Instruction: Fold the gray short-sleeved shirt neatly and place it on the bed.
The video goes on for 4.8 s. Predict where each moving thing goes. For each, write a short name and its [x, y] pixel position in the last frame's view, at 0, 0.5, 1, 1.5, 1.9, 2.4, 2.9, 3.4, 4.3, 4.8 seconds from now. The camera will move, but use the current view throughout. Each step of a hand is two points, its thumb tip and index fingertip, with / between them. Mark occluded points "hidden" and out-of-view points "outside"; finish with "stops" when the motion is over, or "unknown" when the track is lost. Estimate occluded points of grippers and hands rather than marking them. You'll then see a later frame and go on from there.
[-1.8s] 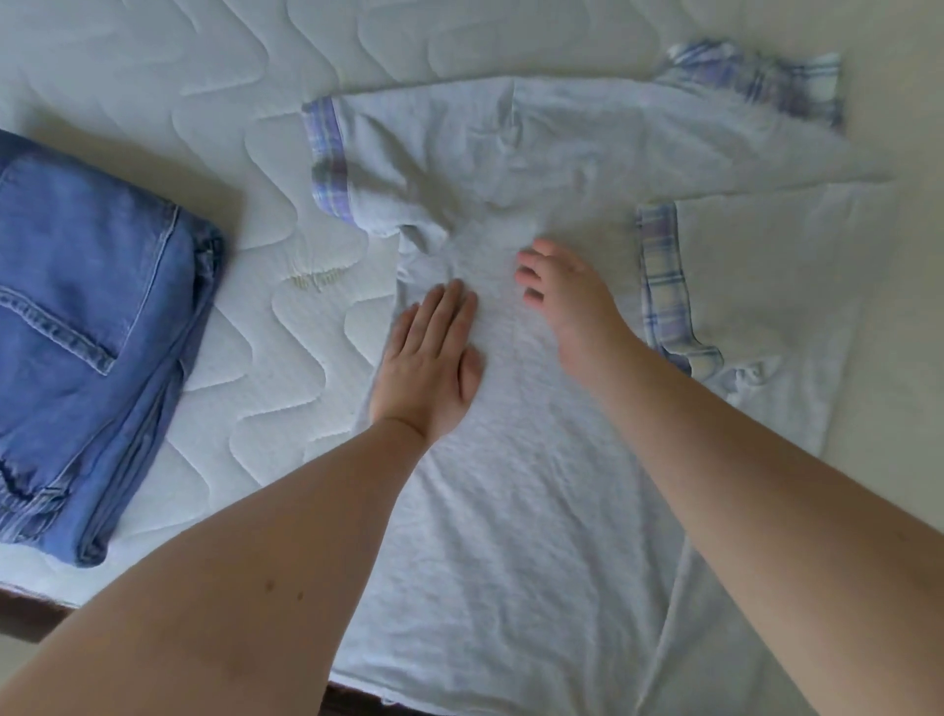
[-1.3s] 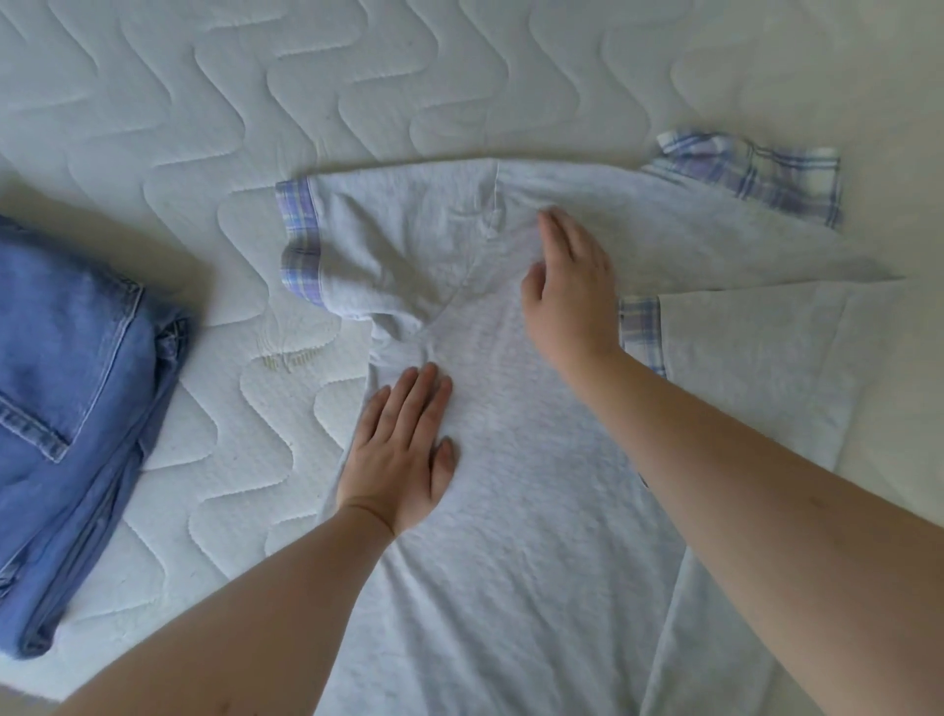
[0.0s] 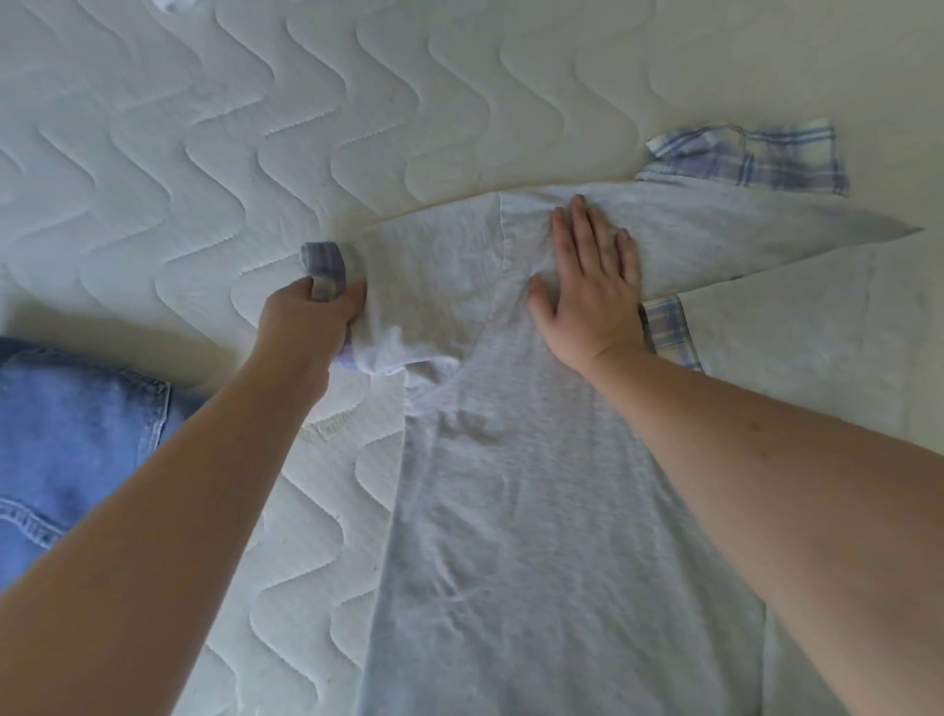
gray short-sleeved shirt with plaid collar: [590, 465] [668, 500] [661, 490] [652, 483] [654, 487] [648, 485] [647, 468] [641, 470] [664, 441] [665, 441]
left hand: [364, 280]/[355, 288] [708, 251]/[693, 256] [552, 247]/[599, 179] [590, 205]/[592, 185] [602, 215]/[597, 199] [615, 209]/[614, 190] [632, 241]/[633, 190] [533, 406]/[505, 392] [523, 586]/[506, 564] [528, 619]/[517, 607]
right hand: [537, 279]/[565, 215] [741, 222]/[661, 232] [692, 366]/[708, 372] [754, 317]/[748, 343] [764, 331]/[746, 335] [740, 360]/[745, 351] [637, 425]/[665, 479] [591, 478]/[601, 489] [518, 710]/[520, 715] outside

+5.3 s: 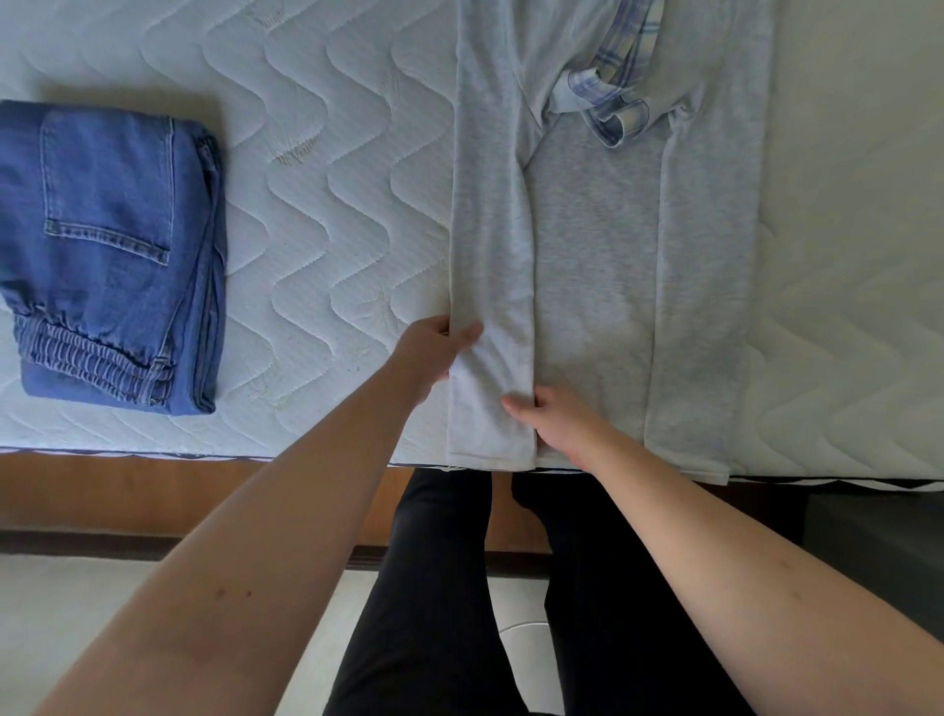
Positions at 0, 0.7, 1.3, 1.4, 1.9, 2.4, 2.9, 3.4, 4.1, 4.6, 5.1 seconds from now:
gray short-sleeved shirt with plaid collar: [605, 185] [603, 194] [604, 197] [606, 197] [602, 186] [605, 177] [604, 166] [607, 150] stops
left hand: [479, 325]/[477, 327] [479, 425]/[467, 423] [462, 420]/[449, 418] [460, 387]/[449, 381] [447, 230]/[447, 225] [466, 185]/[455, 191] [465, 181]/[453, 197] [479, 109]/[458, 122] outside outside outside
right hand: [500, 397]/[499, 401] [504, 437]/[507, 442] [523, 414]/[540, 426] [529, 380]/[543, 381] [533, 236]/[540, 248] [530, 180]/[546, 184] [531, 163]/[540, 186] [535, 136]/[558, 177] outside [651, 26]/[658, 39] [622, 40]/[595, 19]

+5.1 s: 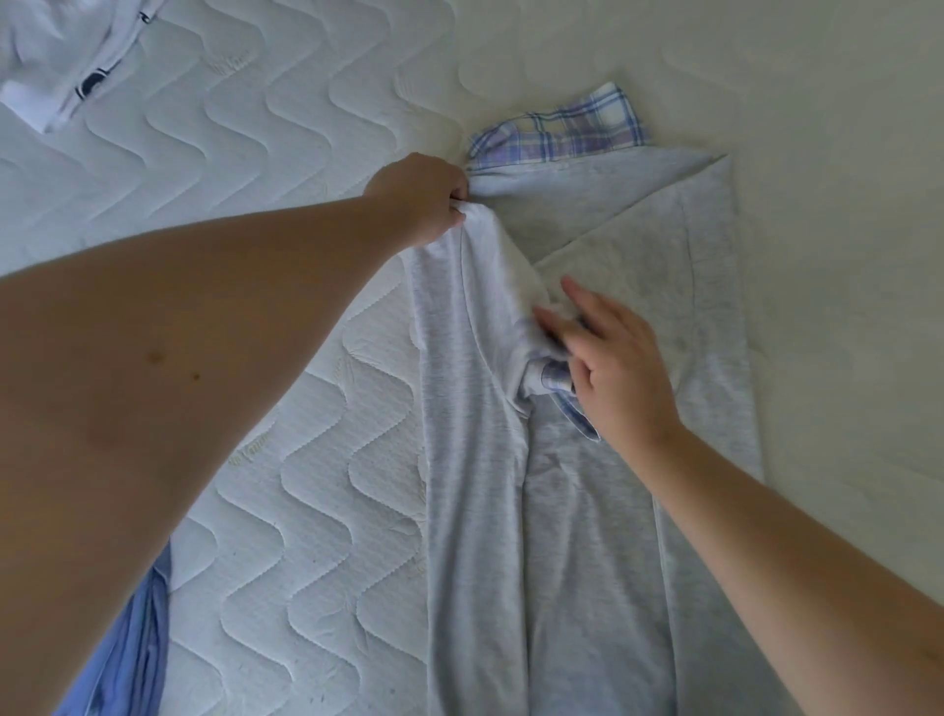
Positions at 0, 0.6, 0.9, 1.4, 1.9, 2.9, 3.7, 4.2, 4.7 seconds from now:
gray short-sleeved shirt with plaid collar: [590, 435] [588, 440] [589, 447] [590, 453] [587, 455] [592, 447] [586, 429] [585, 425] [592, 441]
left hand: [461, 207]/[460, 200] [510, 273]/[490, 290] [466, 269]/[466, 281] [463, 328]/[445, 277] [554, 283]/[547, 269] [641, 377]/[626, 315] [460, 252]/[460, 231] [481, 219]/[467, 213] [444, 358]/[416, 344]
right hand: [581, 342]/[549, 316] [537, 393]/[571, 326] [572, 377]/[574, 367] [589, 408]/[563, 361] [625, 377]/[607, 344] [665, 324]/[667, 323] [538, 302]/[547, 270] [505, 364]/[542, 338] [509, 418]/[513, 367]

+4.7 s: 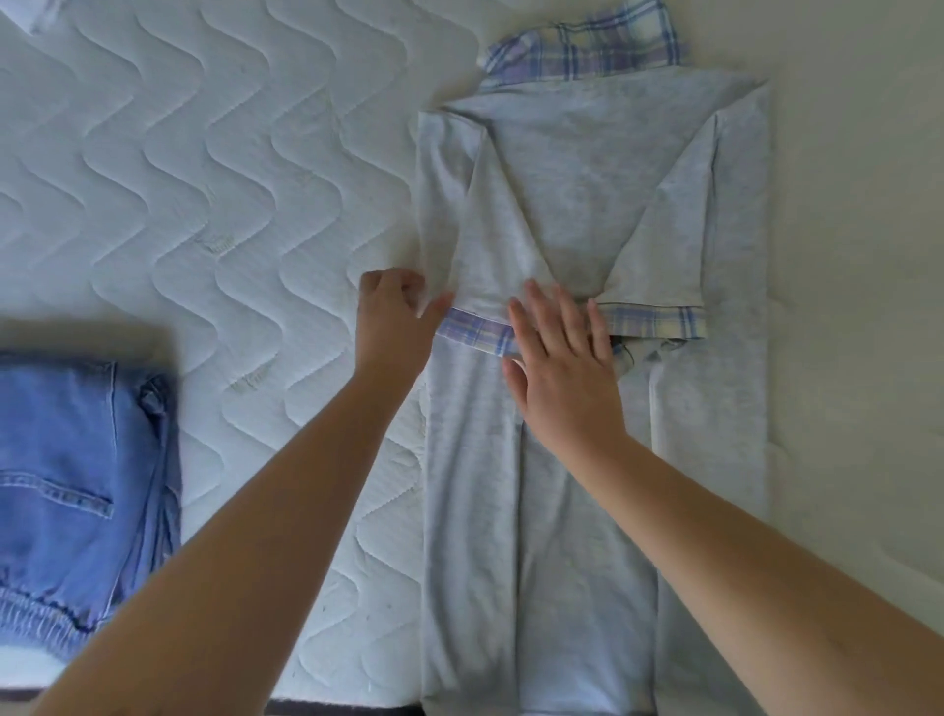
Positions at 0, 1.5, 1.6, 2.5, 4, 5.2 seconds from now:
gray short-sleeved shirt with plaid collar: [594, 384] [585, 404] [585, 400] [590, 426] outside outside
left hand: [448, 294]/[420, 280] [457, 460]/[448, 457] [456, 483]/[449, 481] [474, 690]/[460, 675] outside outside
right hand: [511, 356]/[519, 305] [502, 510]/[518, 518] [507, 529]/[523, 530] [704, 662]/[755, 621] outside outside

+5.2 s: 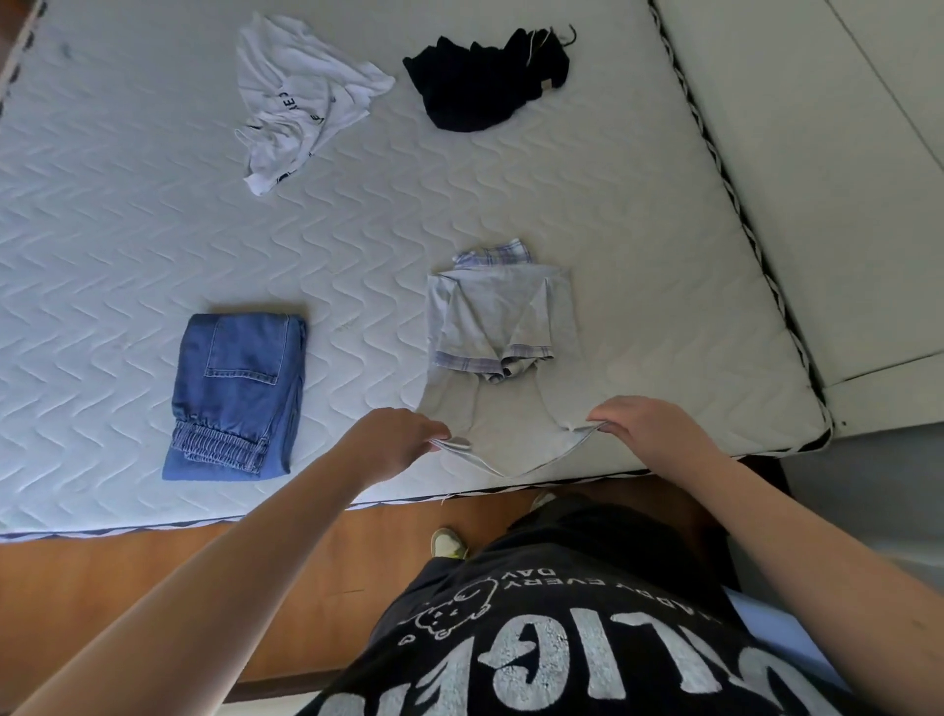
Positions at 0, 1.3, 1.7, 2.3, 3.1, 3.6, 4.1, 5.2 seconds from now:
gray short-sleeved shirt with plaid collar: [501, 362] [511, 302] [505, 327] [501, 322] [502, 327] [501, 311] [495, 155] [490, 269]
left hand: [438, 436]/[449, 429] [454, 270]/[462, 271] [455, 279]/[462, 276] [456, 263]/[451, 262] [466, 279]/[453, 274] [465, 266]/[460, 260] [433, 152]/[433, 146] [461, 298]/[457, 302]
right hand: [601, 422]/[591, 415] [556, 266]/[559, 269] [542, 277]/[547, 282] [542, 257]/[545, 260] [532, 268]/[538, 261] [539, 264]/[549, 255] [561, 152]/[558, 141] [553, 285]/[555, 290]

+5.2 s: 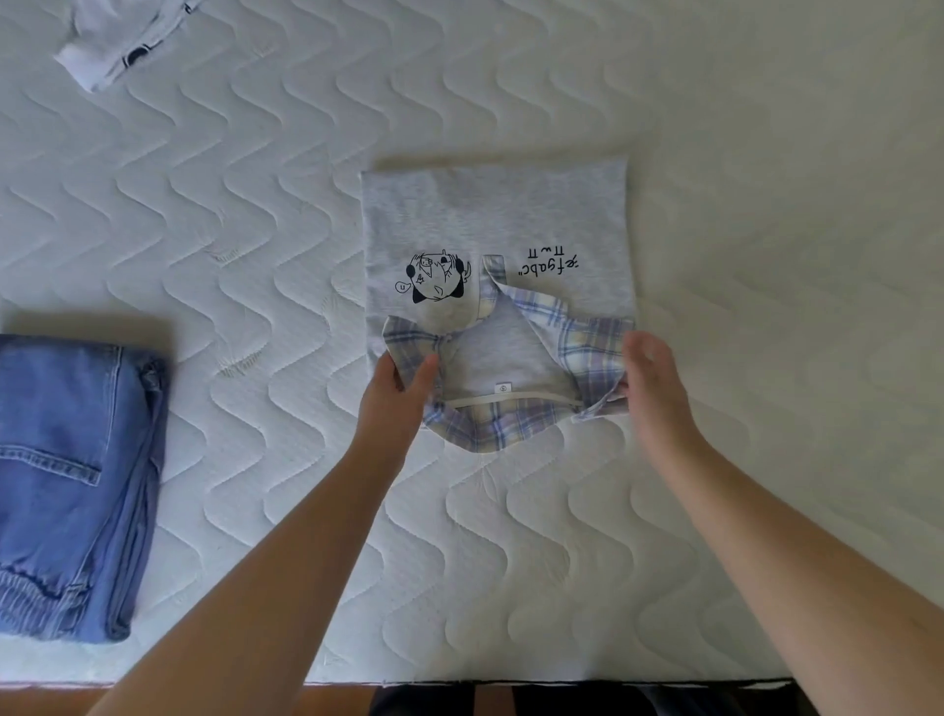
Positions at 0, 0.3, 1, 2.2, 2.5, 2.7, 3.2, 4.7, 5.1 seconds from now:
left hand: [434, 355]/[430, 353] [449, 350]/[467, 341] [463, 367]/[474, 360] [449, 334]/[435, 366] [452, 396]/[426, 382] [446, 401]/[427, 393] [418, 372]/[418, 372] [426, 358]/[425, 357] [450, 390]/[455, 365]
right hand: [622, 338]/[621, 338] [578, 336]/[593, 325] [536, 348]/[546, 357] [492, 327]/[498, 342] [510, 321]/[509, 313] [527, 352]/[529, 344] [505, 416]/[499, 389] [616, 350]/[613, 352] [596, 340]/[597, 360]

